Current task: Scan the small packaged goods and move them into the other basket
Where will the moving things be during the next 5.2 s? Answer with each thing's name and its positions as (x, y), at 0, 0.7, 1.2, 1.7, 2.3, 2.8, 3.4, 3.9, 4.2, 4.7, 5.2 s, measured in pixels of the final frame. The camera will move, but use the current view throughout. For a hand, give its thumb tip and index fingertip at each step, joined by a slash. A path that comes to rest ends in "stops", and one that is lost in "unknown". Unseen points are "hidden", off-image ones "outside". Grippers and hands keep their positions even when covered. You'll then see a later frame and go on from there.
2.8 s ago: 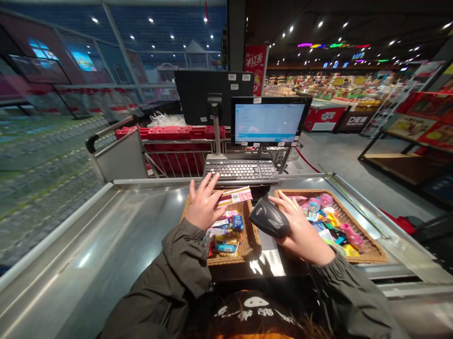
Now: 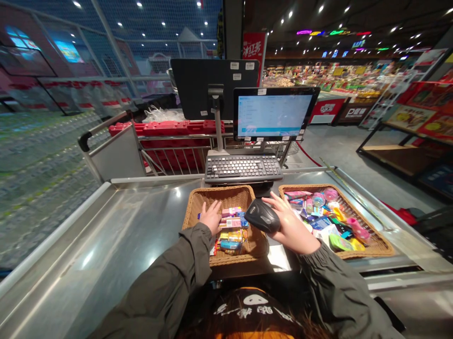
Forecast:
black handheld barcode scanner: (263, 217) (295, 214) (343, 217) (346, 219) (313, 214) (281, 216) (259, 219) (256, 218) (258, 218) (261, 217) (265, 217)
small white and pink rounded candy pack: (320, 225) (321, 226) (321, 227) (326, 229) (301, 195) (262, 195) (237, 201) (234, 201) (235, 201) (237, 206) (243, 225)
left hand: (221, 228)/(222, 222) (277, 222)/(287, 211) (310, 215)/(319, 212) (311, 217)/(320, 214) (273, 188)/(274, 193) (239, 189)/(240, 193) (221, 195)/(224, 199) (220, 196)/(223, 200) (220, 195)/(223, 199) (224, 199)/(226, 204) (234, 216)/(235, 221)
right hand: (269, 228)/(259, 210) (300, 227)/(292, 204) (344, 229)/(339, 206) (347, 231)/(342, 209) (318, 227)/(312, 204) (290, 229)/(279, 210) (269, 229)/(258, 210) (267, 228)/(255, 211) (267, 229)/(256, 211) (269, 227)/(259, 210) (273, 229)/(264, 210)

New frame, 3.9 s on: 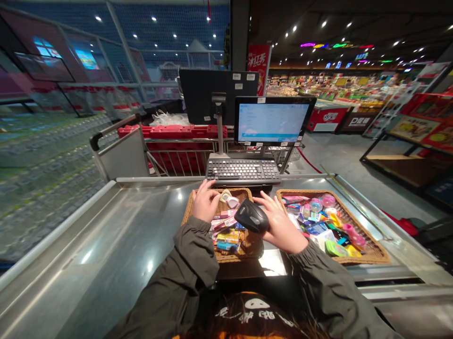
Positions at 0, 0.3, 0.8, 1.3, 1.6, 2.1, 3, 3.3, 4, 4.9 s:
black handheld barcode scanner: (251, 218) (253, 218) (256, 217) (260, 218) (263, 218) (276, 220) (331, 231) (358, 238) (404, 249) (396, 245)
small white and pink rounded candy pack: (229, 199) (230, 199) (232, 205) (238, 225) (240, 233) (244, 237) hidden hidden hidden hidden
left hand: (218, 196)/(220, 200) (218, 195)/(221, 199) (222, 200)/(224, 204) (231, 217)/(232, 222) (235, 224)/(236, 229) (237, 232)/(238, 232) (301, 226)/(303, 224) (322, 226)/(323, 225) (340, 214)/(339, 216) (325, 208)/(325, 210)
right hand: (260, 228)/(250, 211) (261, 229)/(251, 211) (263, 227)/(254, 211) (266, 229)/(259, 211) (270, 230)/(261, 212) (283, 232)/(274, 214) (333, 243)/(327, 222) (360, 251)/(354, 225) (402, 259)/(404, 233) (395, 256)/(396, 232)

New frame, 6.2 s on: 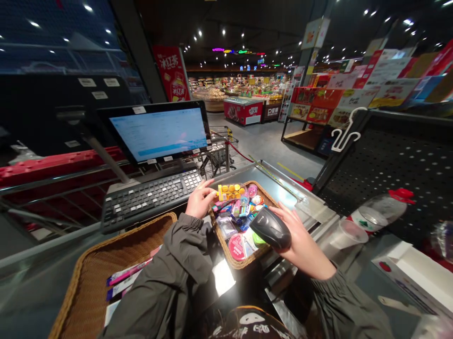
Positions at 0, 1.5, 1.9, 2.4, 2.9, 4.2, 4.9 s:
black handheld barcode scanner: (270, 229) (174, 265) (171, 266) (169, 266) (172, 264) (183, 259) (232, 241)
yellow candy pack: (229, 193) (117, 244) (116, 244) (114, 243) (128, 247) (148, 283) (148, 283)
left hand: (215, 193)/(217, 197) (108, 248)/(117, 251) (106, 249)/(116, 250) (103, 246)/(112, 249) (116, 251)/(123, 255) unknown
right hand: (274, 240)/(266, 216) (186, 275)/(167, 258) (181, 276)/(164, 257) (179, 276)/(161, 256) (181, 274)/(165, 255) (195, 269)/(177, 248) (235, 254)/(226, 232)

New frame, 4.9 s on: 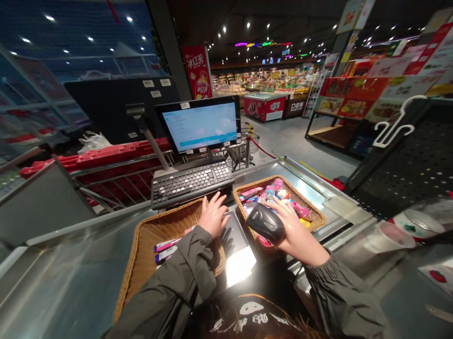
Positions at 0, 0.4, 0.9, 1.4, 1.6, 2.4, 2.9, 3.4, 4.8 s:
black handheld barcode scanner: (265, 222) (288, 213) (289, 204) (289, 202) (288, 201) (290, 204) (295, 203) (299, 202) (302, 199)
flat pink candy packet: hidden (263, 181) (263, 181) (263, 181) (263, 181) (263, 181) (272, 181) (277, 180) (284, 180)
left hand: (228, 216)/(228, 213) (244, 197)/(242, 201) (246, 194)/(245, 197) (244, 190)/(243, 193) (249, 191)/(246, 195) (261, 192)/(255, 194) (261, 192)/(258, 196) (266, 194)/(261, 192) (264, 192)/(263, 194)
right hand: (269, 233)/(260, 214) (293, 224)/(284, 205) (292, 214)/(285, 196) (293, 211)/(285, 193) (292, 210)/(284, 192) (293, 213)/(287, 193) (299, 213)/(292, 191) (302, 211)/(296, 190) (303, 208)/(300, 189)

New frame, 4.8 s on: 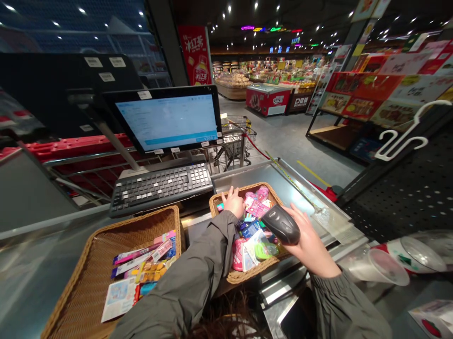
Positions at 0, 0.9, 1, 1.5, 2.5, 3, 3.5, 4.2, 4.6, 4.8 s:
black handheld barcode scanner: (280, 224) (275, 230) (273, 231) (242, 235) (164, 259) (162, 258) (169, 256) (172, 257) (179, 256) (189, 254)
flat pink candy packet: (256, 204) (232, 200) (229, 201) (169, 216) (90, 253) (107, 246) (134, 251) (155, 266) (161, 277) (164, 282)
left hand: (245, 204)/(244, 205) (221, 194)/(223, 197) (219, 194)/(221, 197) (169, 207)/(171, 212) (87, 253)/(93, 258) (94, 251)/(98, 256) (116, 253)/(117, 261) (132, 267)/(133, 271) unknown
right hand: (280, 236)/(280, 212) (277, 244)/(275, 216) (274, 244)/(272, 216) (246, 248)/(239, 218) (172, 275)/(160, 253) (171, 275)/(158, 254) (177, 273)/(164, 249) (181, 271)/(168, 247) (186, 273)/(173, 247) (195, 270)/(184, 245)

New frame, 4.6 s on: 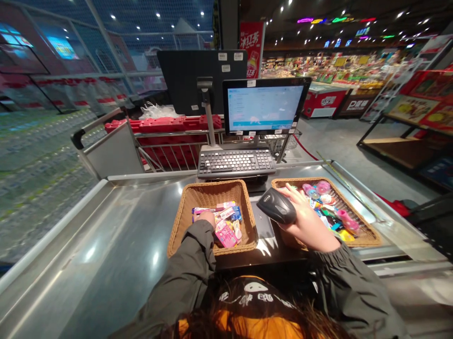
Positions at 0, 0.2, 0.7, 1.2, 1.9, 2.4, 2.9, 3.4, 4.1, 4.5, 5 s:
black handheld barcode scanner: (277, 206) (285, 207) (322, 205) (346, 206) (350, 203) (352, 203) (355, 205) (348, 201) (323, 206) (294, 206) (283, 210)
small purple square box: (289, 209) (289, 209) (289, 209) (289, 209) (291, 212) (291, 212) (303, 197) (302, 188) (276, 181) (251, 185) (240, 187)
right hand: (282, 220)/(273, 198) (290, 219)/(282, 199) (324, 217)/(320, 193) (344, 218)/(345, 194) (349, 214)/(347, 194) (351, 214)/(349, 194) (353, 217)/(352, 194) (346, 212)/(350, 189) (328, 218)/(319, 195) (299, 217)/(289, 199) (291, 221)/(277, 202)

